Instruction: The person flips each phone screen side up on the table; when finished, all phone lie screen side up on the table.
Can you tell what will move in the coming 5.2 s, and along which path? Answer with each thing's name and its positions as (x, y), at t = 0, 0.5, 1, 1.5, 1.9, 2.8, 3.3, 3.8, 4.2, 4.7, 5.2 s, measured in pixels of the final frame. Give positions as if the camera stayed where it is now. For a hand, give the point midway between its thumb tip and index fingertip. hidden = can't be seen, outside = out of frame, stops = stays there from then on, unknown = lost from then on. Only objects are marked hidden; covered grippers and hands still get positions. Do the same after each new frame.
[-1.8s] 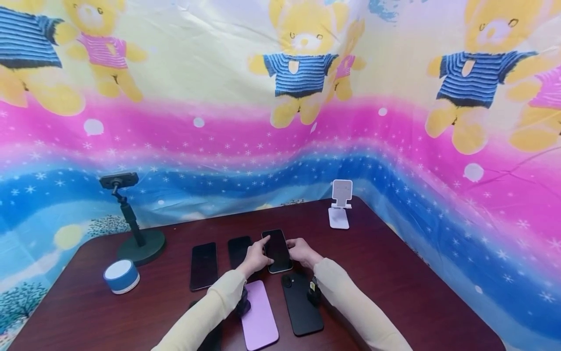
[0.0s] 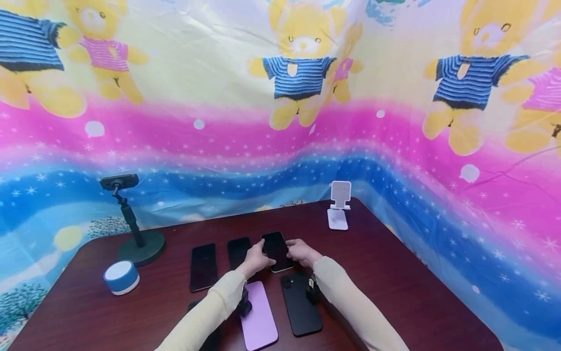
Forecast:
large black smartphone: (210, 339) (210, 339) (210, 339) (196, 337) (196, 338) (197, 338) (197, 338) (198, 337) (196, 333) stops
left hand: (265, 249) (248, 251) (215, 285) (193, 306) (192, 312) (192, 315) (190, 313) (190, 311) (192, 304) (188, 301) (192, 295)
right hand: (282, 248) (279, 245) (224, 306) (207, 338) (202, 347) outside (207, 347) (208, 349) (206, 347) (197, 349) (190, 350)

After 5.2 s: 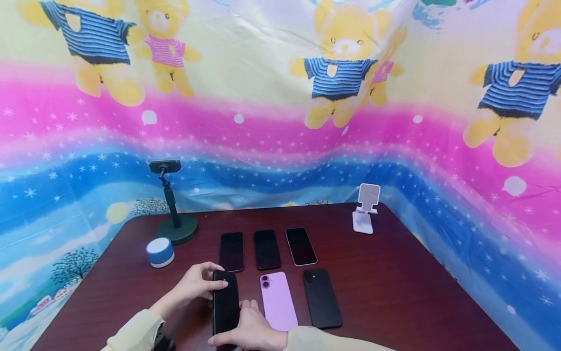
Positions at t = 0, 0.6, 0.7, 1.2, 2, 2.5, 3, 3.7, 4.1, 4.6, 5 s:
left hand: (222, 277) (220, 278) (221, 277) (222, 274) (220, 272) (210, 273) (207, 276) (211, 286) (211, 290) stops
right hand: (220, 326) (221, 324) (220, 324) (222, 306) (222, 283) (229, 281) (232, 286) (237, 296) (237, 300) stops

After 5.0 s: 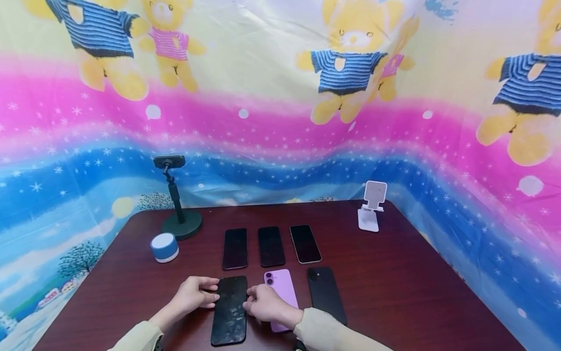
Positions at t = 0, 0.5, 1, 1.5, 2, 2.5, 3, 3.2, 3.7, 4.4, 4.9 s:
large black smartphone: (230, 310) (226, 316) (240, 317) stops
left hand: (215, 290) (215, 290) (230, 273) (264, 272) (265, 278) (266, 279) (266, 279) (265, 279) (260, 278) (259, 273) (263, 273)
right hand: (241, 299) (240, 300) (259, 302) (295, 314) (292, 315) (290, 316) (291, 320) (290, 321) (288, 322) (281, 321) (280, 321)

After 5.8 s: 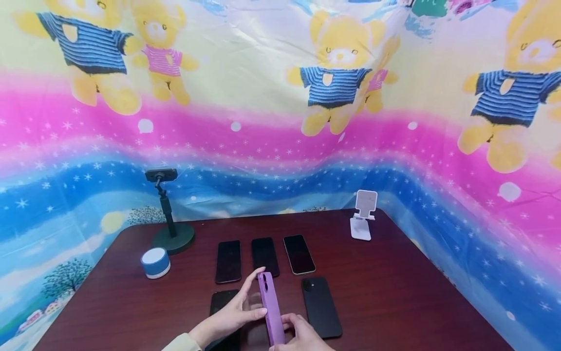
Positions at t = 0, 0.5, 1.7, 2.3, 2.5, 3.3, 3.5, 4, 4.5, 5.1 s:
left hand: (260, 287) (261, 287) (252, 298) (250, 302) (251, 302) (254, 306) (255, 307) stops
right hand: (271, 336) (271, 331) (275, 319) (280, 321) stops

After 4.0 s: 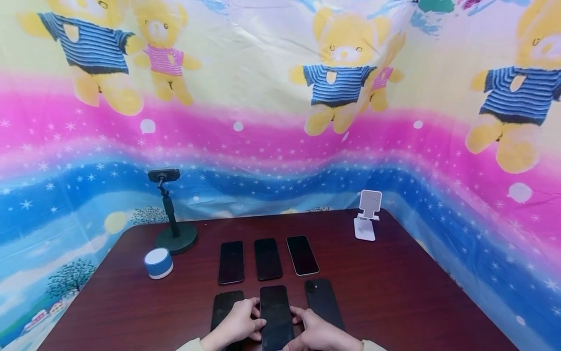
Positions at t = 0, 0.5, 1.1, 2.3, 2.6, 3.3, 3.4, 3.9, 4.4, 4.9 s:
pink smartphone: (277, 319) (273, 321) (275, 321) (288, 329) stops
left hand: (258, 311) (257, 313) (258, 313) (300, 293) (305, 288) (309, 290) (309, 289) (308, 289) (304, 285) (300, 284)
right hand: (282, 325) (282, 326) (283, 326) (323, 323) (331, 324) (330, 323) (329, 323) (329, 325) (328, 328) (323, 327)

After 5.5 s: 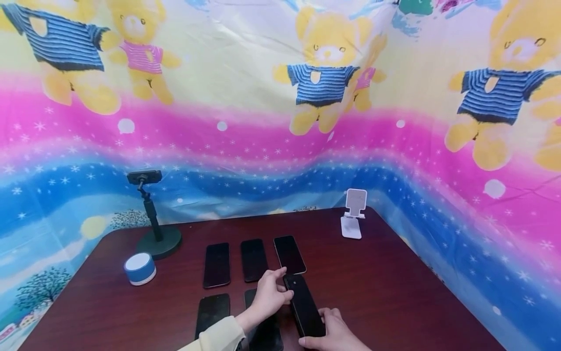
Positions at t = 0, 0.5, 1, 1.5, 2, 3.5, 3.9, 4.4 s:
left hand: (285, 280) (287, 281) (290, 284) (292, 284) (296, 283) (286, 296) stops
right hand: (304, 327) (304, 327) (302, 329) (304, 331) (300, 307) (314, 294) (313, 294) (311, 305)

